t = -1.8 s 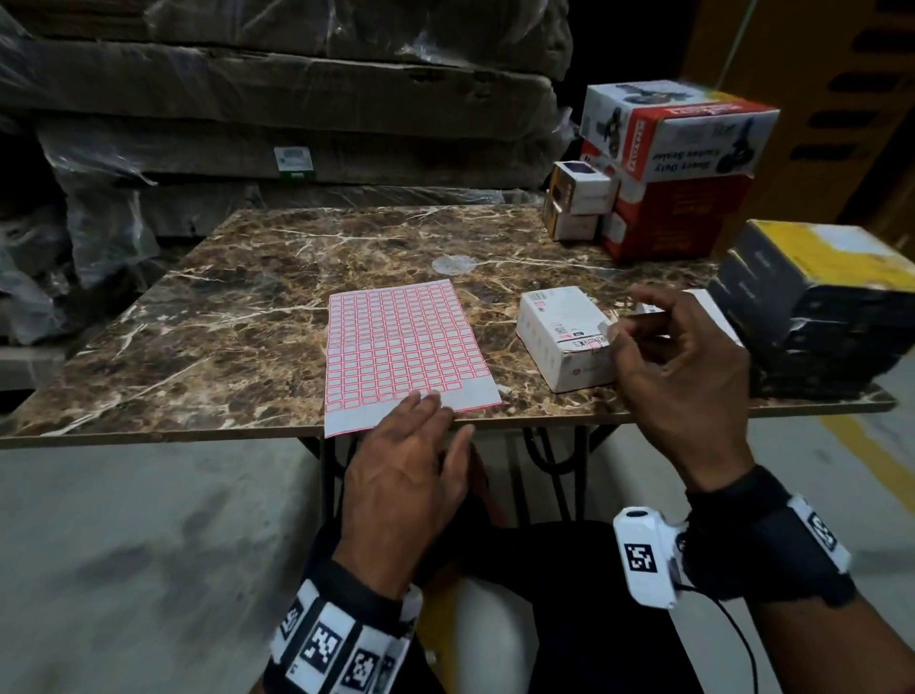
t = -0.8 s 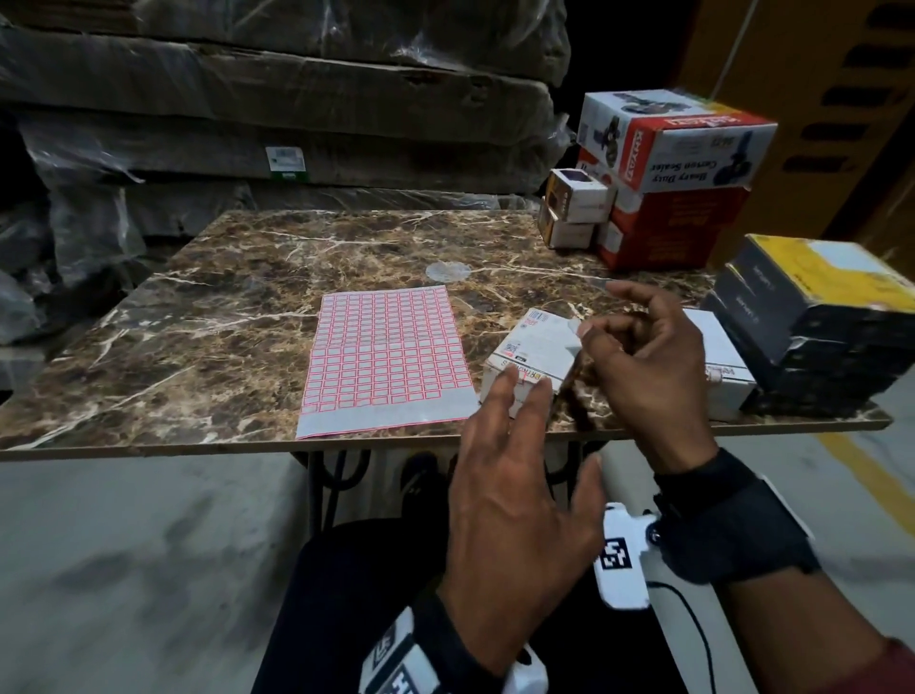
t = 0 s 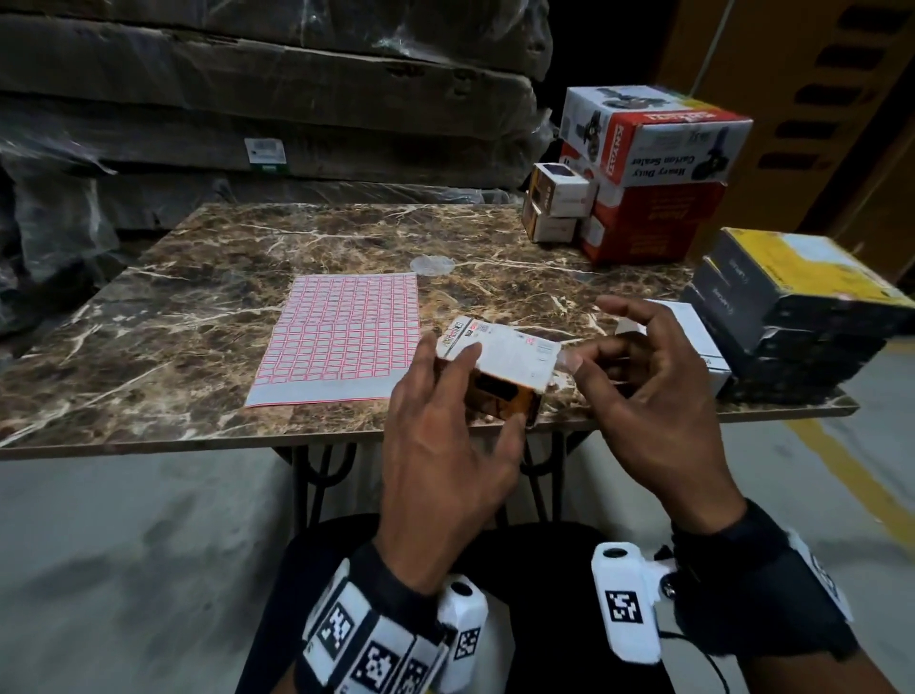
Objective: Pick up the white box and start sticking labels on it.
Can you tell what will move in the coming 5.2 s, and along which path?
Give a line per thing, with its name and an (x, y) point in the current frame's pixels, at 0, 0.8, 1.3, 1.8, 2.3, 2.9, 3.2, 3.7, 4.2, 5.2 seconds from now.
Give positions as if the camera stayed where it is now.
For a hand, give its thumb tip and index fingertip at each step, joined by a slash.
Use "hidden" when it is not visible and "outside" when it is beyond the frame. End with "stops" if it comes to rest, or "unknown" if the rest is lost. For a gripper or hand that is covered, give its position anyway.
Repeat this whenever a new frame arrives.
white and brown 65W box: (497, 369) (515, 364) (513, 351) (492, 356) (506, 350) (503, 330) (518, 296) (518, 350) (494, 346) (494, 340)
small red-bordered label: (562, 356) (578, 370) (570, 326) (551, 319) (560, 334) (559, 346) (586, 330) (552, 343) (373, 371) (380, 392)
left hand: (520, 422)/(476, 345) (503, 368)/(498, 338) (461, 320)/(465, 308) (427, 311)/(439, 316) (499, 299)/(468, 302) (550, 332)/(483, 271) (520, 367)/(501, 269) (506, 399)/(503, 365) (363, 424)/(344, 393) (365, 425)/(346, 408)
right hand: (573, 356)/(604, 299) (587, 376)/(649, 307) (580, 328)/(653, 271) (558, 323)/(599, 278) (566, 338)/(609, 297) (568, 349)/(619, 312) (597, 332)/(655, 300) (562, 348)/(638, 289) (382, 378)/(367, 292) (466, 354)/(462, 290)

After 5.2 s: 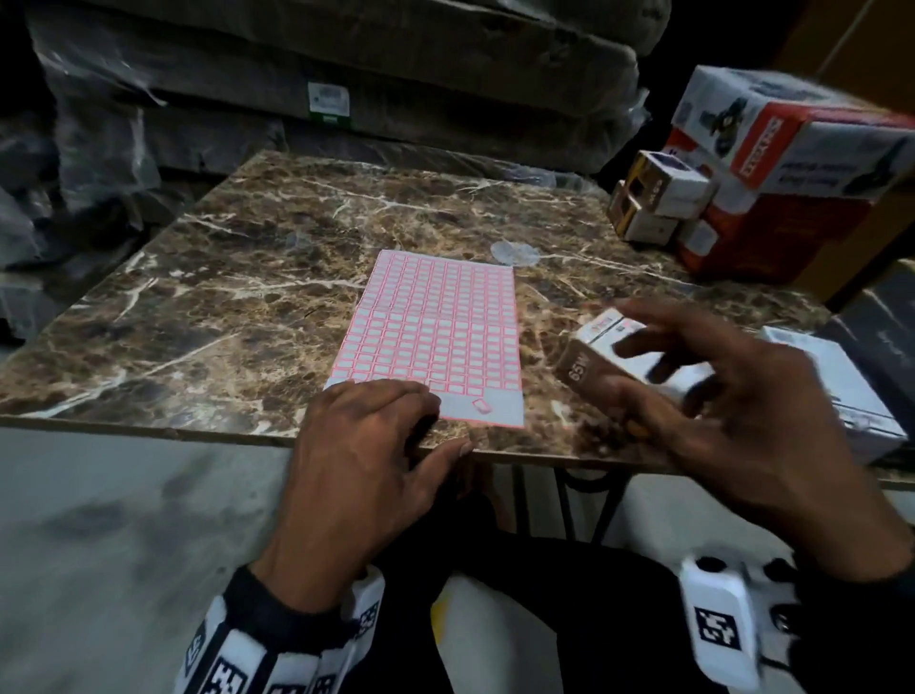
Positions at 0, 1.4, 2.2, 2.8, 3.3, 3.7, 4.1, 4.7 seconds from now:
white and brown 65W box: (629, 363) (828, 340) (845, 348) stops
white Halley box with black product picture: (669, 185) (669, 185) (669, 185) (677, 186) (668, 166) (676, 183) (697, 354) (648, 373)
left hand: (465, 444)/(438, 417) (777, 376)/(756, 307) (653, 123)/(645, 149) (659, 202)/(678, 162) (646, 193)/(678, 126) (647, 218)/(673, 137) (691, 418)/(736, 315) (696, 434)/(676, 371)
right hand: (612, 383)/(620, 304) (863, 352)/(891, 332) (700, 175)/(691, 173) (713, 217)/(691, 219) (724, 197)/(688, 193) (748, 184)/(745, 125) (708, 431)/(749, 311) (707, 373)/(665, 441)

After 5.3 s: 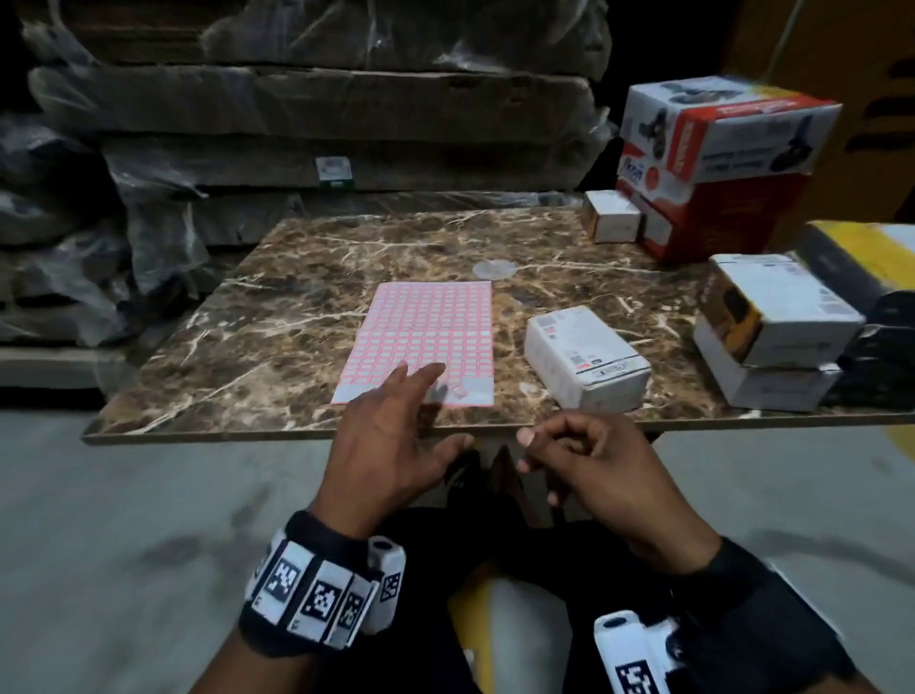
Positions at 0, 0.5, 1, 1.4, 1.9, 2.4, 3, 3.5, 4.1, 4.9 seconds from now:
sheet of red-bordered labels: (425, 338) (427, 393) (447, 370) (447, 367) (441, 365) stops
small red-bordered label: (459, 392) (459, 392) (490, 438) (488, 431) (469, 421) (436, 384) (456, 394) (567, 405) (647, 398) (646, 364)
left hand: (468, 440)/(441, 370) (469, 479)/(453, 418) (485, 457)/(486, 445) (483, 440)/(480, 437) (455, 419)/(454, 423) (425, 383)/(427, 392) (443, 388)/(446, 398) (552, 397)/(555, 405) (635, 393)/(632, 398) (612, 389)/(609, 362)
right hand: (525, 430)/(530, 454) (505, 462)/(494, 472) (507, 451)/(492, 441) (504, 442)/(490, 435) (493, 435)/(480, 434) (491, 421)/(479, 428) (497, 398)/(515, 380) (588, 417)/(598, 386) (669, 405)/(692, 363) (658, 372)/(717, 296)

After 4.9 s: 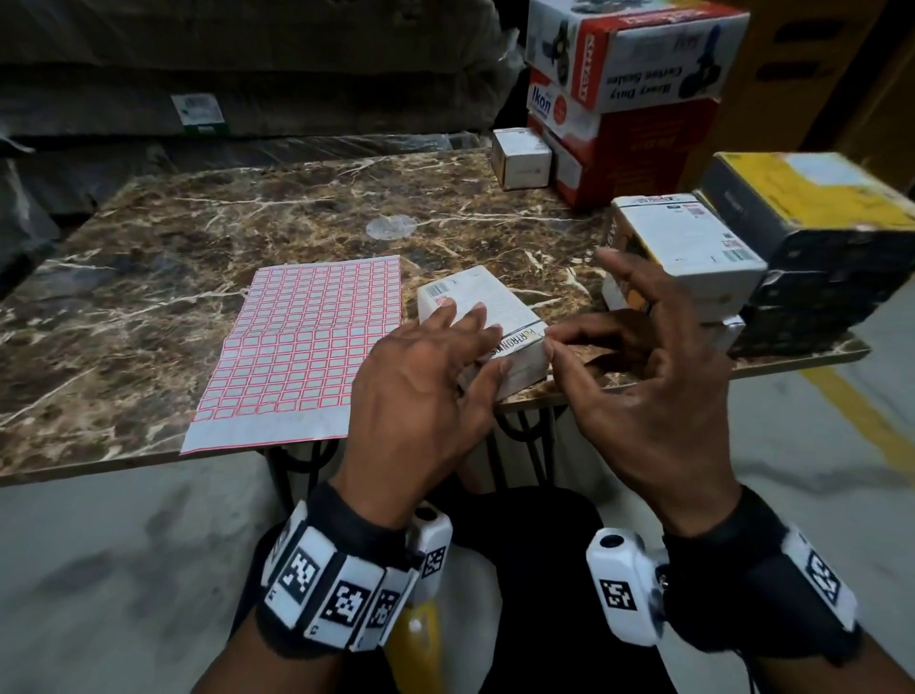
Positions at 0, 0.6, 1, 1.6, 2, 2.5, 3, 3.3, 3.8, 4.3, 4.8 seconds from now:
small red-bordered label: (542, 333) (503, 349) (500, 351) (499, 347) (497, 353) hidden hidden hidden (503, 353) (497, 353) (508, 350)
left hand: (503, 368)/(501, 335) (492, 376)/(497, 331) (491, 375)/(502, 321) (493, 375)/(485, 303) (497, 373)/(478, 297) (492, 375)/(508, 329) (496, 379)/(509, 338) (487, 382)/(511, 346) (493, 384)/(496, 337) (493, 382)/(486, 332) (488, 385)/(483, 346)
right hand: (549, 346)/(608, 250) (520, 360)/(545, 264) (518, 367)/(522, 281) (517, 356)/(533, 266) (518, 361)/(518, 292) (523, 370)/(523, 309) (547, 381)/(545, 343) (551, 374)/(533, 342) (517, 344)/(519, 329) (520, 355)/(513, 330) (533, 363)/(527, 334)

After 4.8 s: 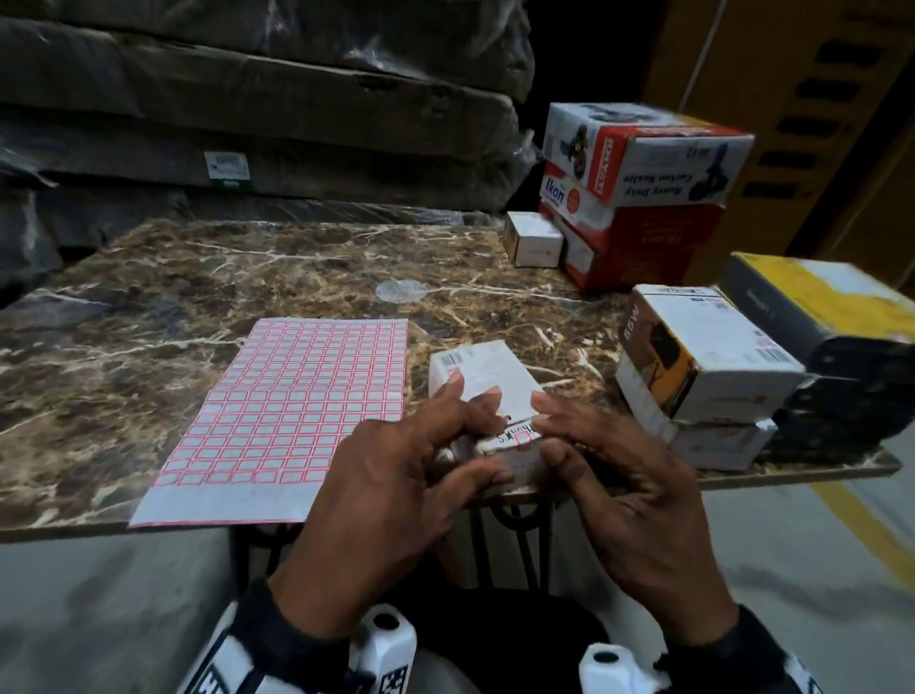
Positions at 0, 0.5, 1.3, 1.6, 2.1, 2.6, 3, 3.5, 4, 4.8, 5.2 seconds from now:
white Halley box with black product picture: (488, 405) (492, 407) (490, 405) (484, 407) (485, 403) (493, 381) (497, 384) (528, 409) (480, 408) (519, 400) (520, 438)
left hand: (499, 472)/(497, 427) (514, 475)/(503, 416) (508, 472)/(497, 422) (505, 477)/(496, 425) (503, 472)/(500, 424) (475, 389)/(460, 355) (404, 321)/(412, 335) (466, 429)/(440, 349) (509, 462)/(498, 372) (516, 478)/(454, 358) (525, 526)/(474, 445)
right hand: (550, 452)/(546, 418) (532, 459)/(542, 426) (542, 450)/(534, 433) (539, 443)/(540, 409) (535, 430)/(539, 406) (542, 457)/(572, 380) (508, 492)/(576, 359) (519, 489)/(577, 404) (559, 443)/(514, 483) (563, 465)/(575, 424) (588, 468)/(585, 431)

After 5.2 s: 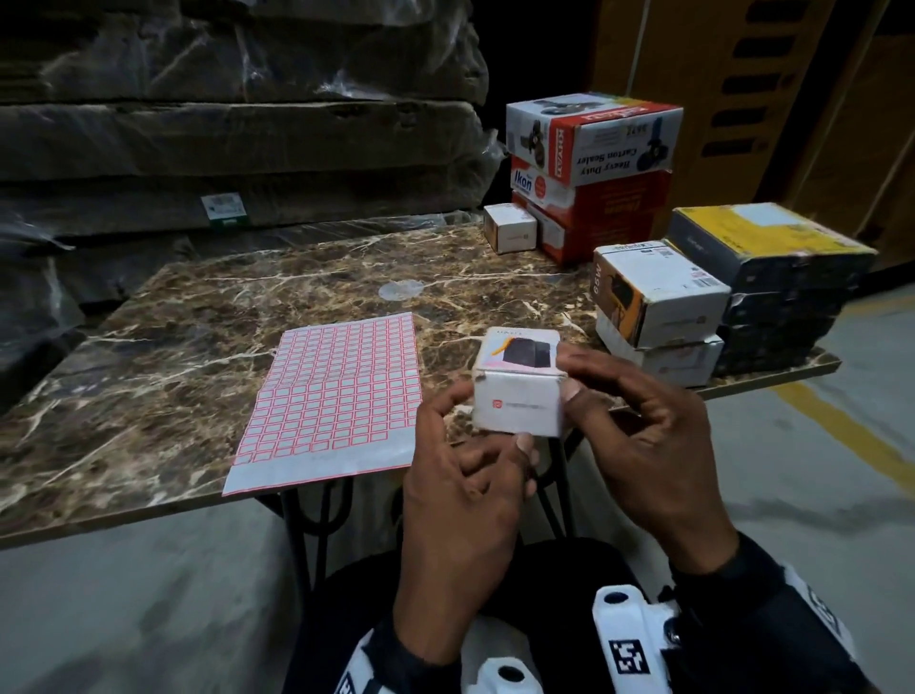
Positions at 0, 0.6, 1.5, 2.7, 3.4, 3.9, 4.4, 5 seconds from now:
sheet of red-bordered labels: (335, 399) (335, 399) (331, 395) (332, 433) (335, 439) (335, 437) (300, 413) (306, 402)
small red-bordered label: hidden hidden hidden (366, 487) (355, 490) (350, 489) (306, 454) (412, 423)
left hand: (530, 441)/(481, 387) (530, 453)/(504, 403) (393, 494)/(354, 401) (368, 509)/(292, 440) (352, 502)/(303, 431) (342, 490)/(272, 427) (288, 458)/(206, 409) (393, 423)/(333, 374)
right hand: (570, 388)/(564, 361) (550, 391)/(550, 372) (433, 458)/(435, 459) (391, 503)/(375, 481) (388, 510)/(364, 491) (397, 503)/(377, 486) (370, 450)/(384, 441) (432, 441)/(428, 418)

